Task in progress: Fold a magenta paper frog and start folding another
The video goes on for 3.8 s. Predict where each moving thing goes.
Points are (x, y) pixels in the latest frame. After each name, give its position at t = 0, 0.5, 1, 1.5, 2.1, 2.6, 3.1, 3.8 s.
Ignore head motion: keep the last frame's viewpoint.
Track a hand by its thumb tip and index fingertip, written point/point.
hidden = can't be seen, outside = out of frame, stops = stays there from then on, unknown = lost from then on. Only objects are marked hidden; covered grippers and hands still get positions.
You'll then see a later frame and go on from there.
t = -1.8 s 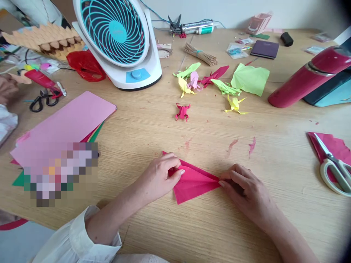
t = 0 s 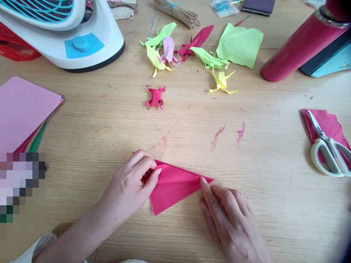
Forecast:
left hand: (155, 167)/(154, 176) (154, 168)/(154, 176) (154, 168)/(153, 176) (154, 168)/(153, 176) (155, 167)/(153, 176) (155, 168)/(152, 176) (154, 167)/(153, 171) (159, 193)/(175, 174)
right hand: (209, 204)/(203, 181) (209, 203)/(208, 180) stops

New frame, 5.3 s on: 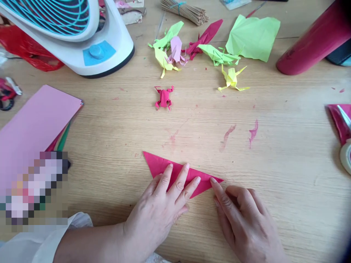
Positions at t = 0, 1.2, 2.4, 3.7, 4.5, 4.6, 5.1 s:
folded magenta paper sheet: (178, 177) (176, 176) (175, 175) (171, 172) stops
left hand: (181, 201)/(199, 180) (189, 205)/(197, 176) (192, 209)/(195, 177) (199, 217)/(197, 178) (201, 222)/(198, 179) (201, 222)/(198, 179) (204, 225)/(195, 178)
right hand: (224, 203)/(213, 181) (221, 202)/(211, 182) (222, 204)/(219, 181) (215, 202)/(211, 182) stops

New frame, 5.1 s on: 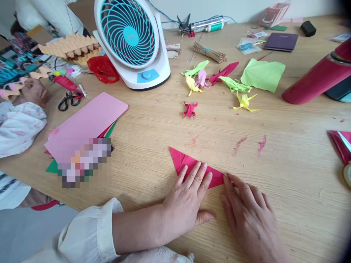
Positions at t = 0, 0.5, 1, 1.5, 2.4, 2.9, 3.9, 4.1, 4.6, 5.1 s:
folded magenta paper sheet: (190, 167) (194, 174) (193, 174) (195, 174) (189, 168) (199, 173) (192, 183) (188, 189) (200, 186) (211, 175)
left hand: (216, 216)/(211, 173) (197, 209)/(186, 170) (192, 201)/(186, 169) (190, 200)/(186, 169) (227, 223)/(221, 175) (202, 206)/(198, 164) (190, 176)/(194, 174) (197, 180)/(191, 181) (198, 172)/(182, 173) (194, 156)/(184, 161)
right hand: (226, 195)/(224, 177) (227, 195)/(226, 177) (196, 203)/(202, 176) (213, 202)/(220, 177) (220, 203)/(224, 179) (218, 201)/(223, 178) (203, 171)/(200, 176) (203, 176)/(206, 188) (214, 171)/(227, 183) (229, 163)/(240, 176)

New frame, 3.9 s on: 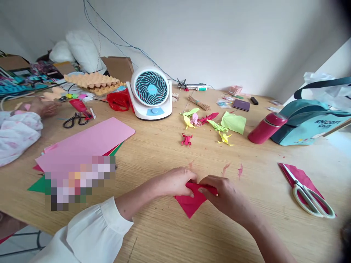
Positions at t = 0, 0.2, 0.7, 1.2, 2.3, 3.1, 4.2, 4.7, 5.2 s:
folded magenta paper sheet: (192, 200) (189, 205) (199, 202) (207, 192) (210, 182) (201, 171) (161, 177) (176, 179) (184, 178)
left hand: (190, 194)/(194, 191) (197, 197)/(192, 198) (198, 188)/(185, 189) (194, 175)/(184, 180) (191, 163)/(183, 172) (199, 160)/(200, 161) (166, 159)/(169, 160) (176, 168)/(183, 165) (181, 169)/(185, 168)
right hand: (202, 188)/(199, 193) (201, 193)/(205, 204) (210, 189)/(220, 200) (221, 181)/(229, 194) (236, 179)/(241, 192) (216, 183)/(211, 188) (153, 206)/(154, 182) (283, 212)/(291, 188) unknown

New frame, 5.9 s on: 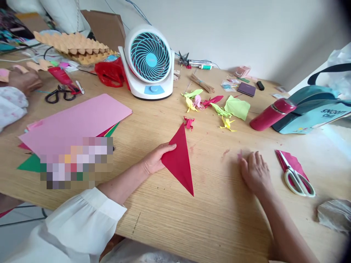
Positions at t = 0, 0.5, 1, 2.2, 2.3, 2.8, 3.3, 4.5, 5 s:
folded magenta paper sheet: (180, 159) (183, 162) (189, 171) (190, 164) (190, 162) (192, 162) (190, 167) (189, 152) (197, 150)
left hand: (178, 146)/(183, 145) (183, 151)/(186, 150) (194, 165)/(193, 162) (191, 158)/(185, 160) (189, 155)/(182, 159) (189, 158)/(182, 161) (190, 158)/(183, 161) (182, 148)/(177, 150) (185, 151)/(179, 154)
right hand: (237, 158)/(243, 149) (212, 161)/(211, 149) (200, 161)/(198, 165) (201, 161)/(202, 171) (198, 165)/(199, 172) (198, 166)/(200, 174) (190, 174)/(194, 179) (219, 165)/(222, 175) (231, 168)/(216, 164)

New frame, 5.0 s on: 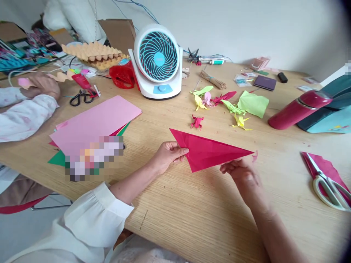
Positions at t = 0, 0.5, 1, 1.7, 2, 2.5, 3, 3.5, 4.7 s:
folded magenta paper sheet: (205, 150) (215, 164) (210, 168) (210, 164) (205, 175) (203, 171) (201, 163) (199, 160) (202, 178)
left hand: (192, 151)/(186, 154) (201, 164)/(196, 166) (191, 151)/(192, 154) (193, 158)/(193, 159) (191, 159)/(197, 161) (188, 160)/(199, 168) (188, 157)/(197, 159) (198, 170)/(203, 169) (191, 181)/(200, 178)
right hand: (242, 172)/(225, 166) (211, 166)/(211, 161) (205, 171)/(206, 170) (207, 172)/(207, 172) (209, 175)/(208, 168) (213, 167)/(211, 154) (215, 163)/(214, 153) (211, 174)/(205, 170) (209, 186)/(201, 179)

